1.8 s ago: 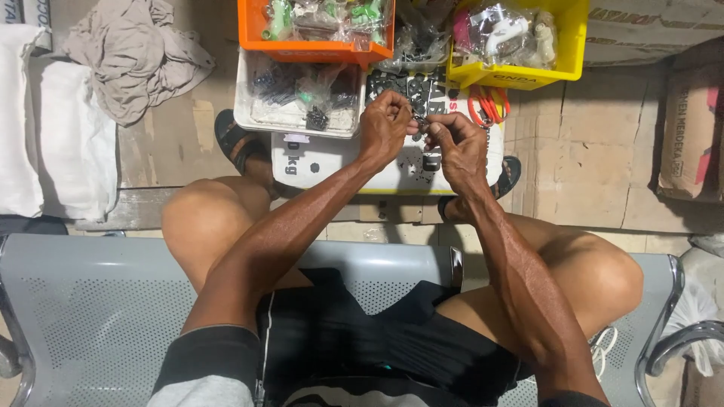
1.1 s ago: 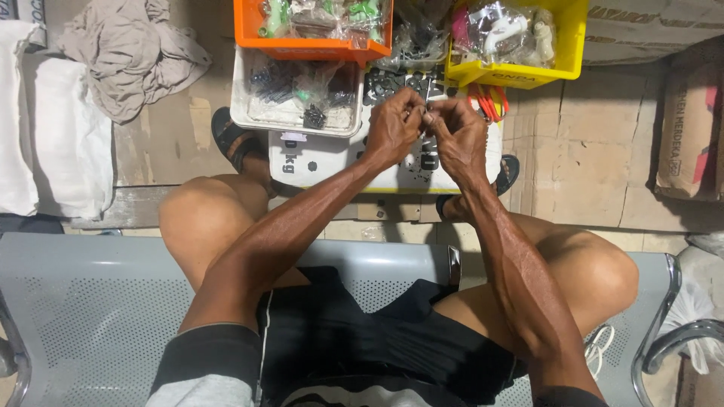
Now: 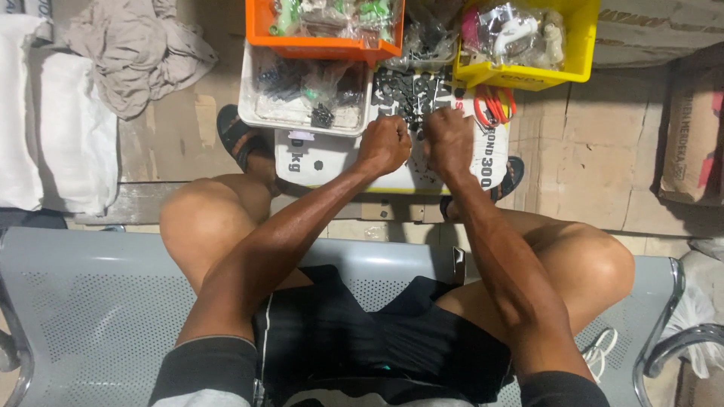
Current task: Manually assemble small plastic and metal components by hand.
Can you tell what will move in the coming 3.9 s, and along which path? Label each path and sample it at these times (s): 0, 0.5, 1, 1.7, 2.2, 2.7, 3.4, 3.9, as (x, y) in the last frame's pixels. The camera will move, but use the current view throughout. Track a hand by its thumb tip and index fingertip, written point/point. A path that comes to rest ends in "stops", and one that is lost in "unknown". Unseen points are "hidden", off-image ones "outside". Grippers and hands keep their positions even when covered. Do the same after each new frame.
small black plastic and metal component: hidden hidden (459, 124) (451, 113) (430, 113) (427, 109) hidden hidden
left hand: (404, 137)/(405, 141) (405, 154)/(404, 153) (418, 137)/(421, 139) (422, 111)/(423, 111) (418, 99)/(418, 97) (422, 108)/(428, 105) (382, 89)/(388, 99) (366, 153)/(368, 144)
right hand: (428, 134)/(429, 127) (457, 146)/(461, 144) (460, 125)/(457, 121) (451, 110)/(451, 105) (437, 117)/(435, 108) (430, 110)/(439, 91) (391, 126)/(391, 119) (430, 125)/(428, 117)

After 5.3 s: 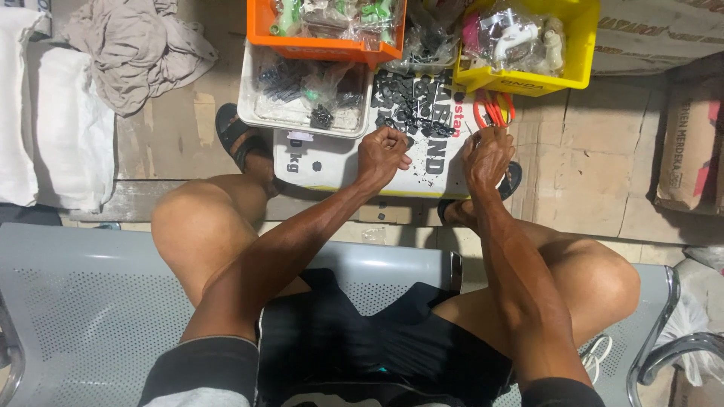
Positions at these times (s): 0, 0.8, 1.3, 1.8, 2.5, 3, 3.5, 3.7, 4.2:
small black plastic and metal component: hidden (421, 128) (421, 122) (431, 108) hidden hidden hidden hidden hidden
left hand: (403, 141)/(406, 139) (406, 117)/(406, 114) (415, 125)/(423, 122) (420, 103)/(431, 100) (415, 127)/(421, 129) (408, 130)/(415, 132) (392, 169)/(394, 170) (404, 142)/(406, 139) (406, 130)/(406, 133)
right hand: (474, 141)/(476, 141) (427, 133)/(424, 136) (424, 128)/(421, 130) (434, 109)/(432, 106) (465, 124)/(461, 122) (431, 112)/(428, 97) (452, 110)/(448, 107) (450, 103)/(451, 87) (459, 99)/(463, 93)

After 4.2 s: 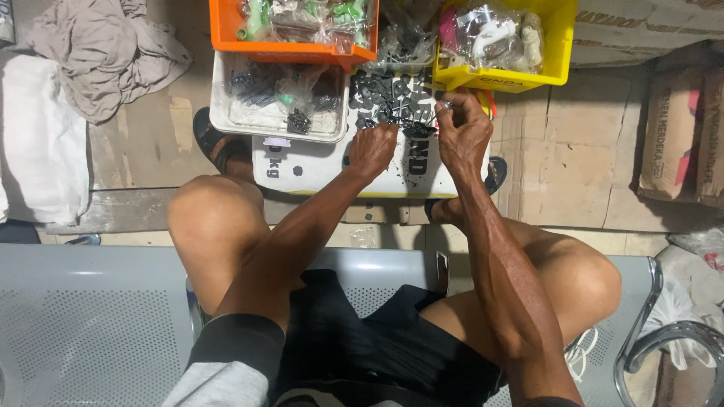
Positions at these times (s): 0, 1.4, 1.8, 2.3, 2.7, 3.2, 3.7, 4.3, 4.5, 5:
small black plastic and metal component: (446, 105) (409, 118) (407, 109) (428, 106) hidden hidden hidden hidden hidden hidden
left hand: (390, 135)/(390, 138) (400, 117)/(402, 114) (400, 106)/(406, 109) (422, 100)/(427, 105) (400, 106)/(406, 113) (383, 152)/(381, 149) (392, 143)/(390, 143) (392, 130)/(399, 124) (397, 129)/(406, 131) (399, 136)/(403, 143)
right hand: (441, 106)/(445, 99) (421, 117)/(414, 109) (416, 114)/(412, 106) (420, 112)/(428, 79) (434, 142)/(443, 140) (435, 158)/(447, 153) (420, 152)/(422, 142) (408, 133)/(411, 125) (416, 132)/(421, 122) (409, 137)/(409, 128)

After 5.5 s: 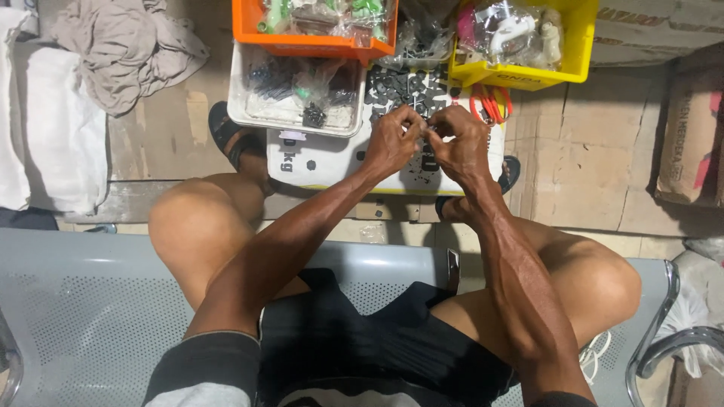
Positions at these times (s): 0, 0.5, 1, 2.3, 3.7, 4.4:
small black plastic ring: hidden hidden hidden (436, 127) (423, 138) hidden
left hand: (420, 124)/(424, 127) (407, 132)/(408, 131) (400, 140)/(401, 134) (427, 143)/(426, 145) (413, 129)/(416, 132) (395, 144)/(397, 142)
right hand: (421, 128)/(429, 125) (453, 142)/(462, 129) (466, 146)/(472, 143) (442, 129)/(438, 123) (421, 150)/(426, 142) (461, 152)/(463, 147)

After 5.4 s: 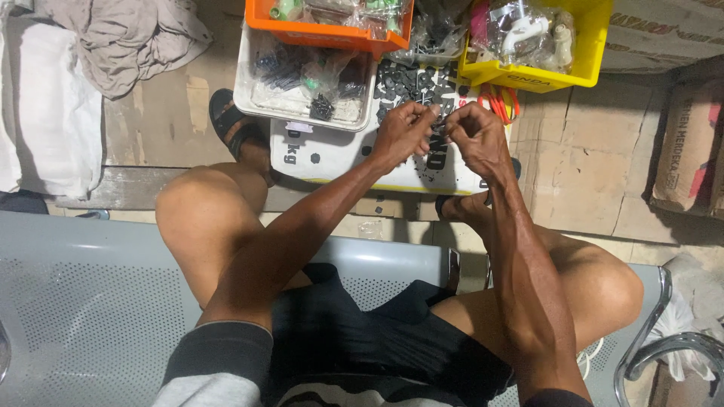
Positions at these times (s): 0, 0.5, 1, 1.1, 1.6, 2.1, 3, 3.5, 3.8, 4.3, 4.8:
left hand: (435, 109)/(430, 117) (432, 102)/(429, 104) (436, 109)/(434, 109) (435, 112)/(435, 113) (442, 107)/(438, 106) (414, 129)/(414, 135) (404, 138)/(405, 133) (408, 143)/(408, 136) (430, 124)/(441, 94) (429, 119)/(430, 126) (432, 108)/(431, 94)
right hand: (449, 128)/(447, 127) (446, 116)/(450, 109) (454, 118)/(457, 112) (451, 120)/(452, 113) (439, 123)/(448, 113) (467, 127)/(474, 123) (477, 139)/(471, 135) (457, 133)/(455, 127) (453, 126)/(451, 114) (450, 122)/(449, 113) (447, 111)/(452, 106)

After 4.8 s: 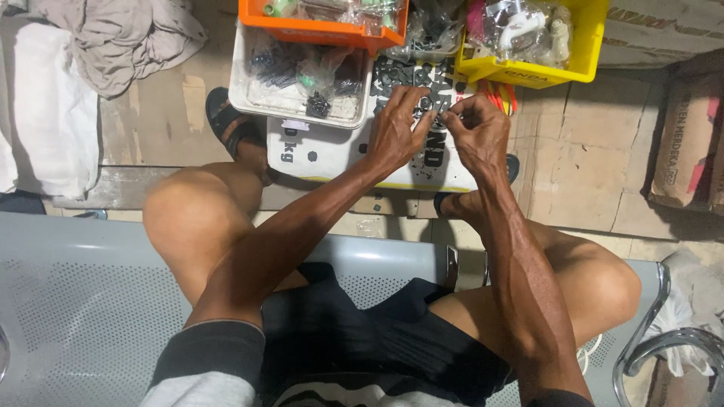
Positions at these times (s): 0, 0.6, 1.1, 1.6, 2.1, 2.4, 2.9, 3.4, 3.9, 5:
small black plastic ring: hidden hidden hidden hidden (448, 122) (445, 116) (433, 118) (435, 124) hidden hidden
small round metal cap: hidden hidden hidden hidden hidden hidden hidden hidden (462, 136) (440, 110)
left hand: (430, 111)/(429, 96) (432, 119)/(432, 123) (398, 130)/(401, 130) (403, 136)/(404, 135) (418, 124)/(423, 103) (421, 124)/(424, 128) (421, 119)/(430, 124) (426, 113)/(428, 119) (403, 132)/(405, 133) (431, 108)/(435, 107)
right hand: (445, 113)/(451, 108) (449, 143)/(453, 134) (462, 145)/(461, 135) (441, 131)/(448, 118) (447, 129)/(447, 122) (445, 119)/(445, 110) (437, 126)/(433, 121) (433, 132)/(436, 121) (460, 141)/(459, 133) (441, 114)/(438, 109)

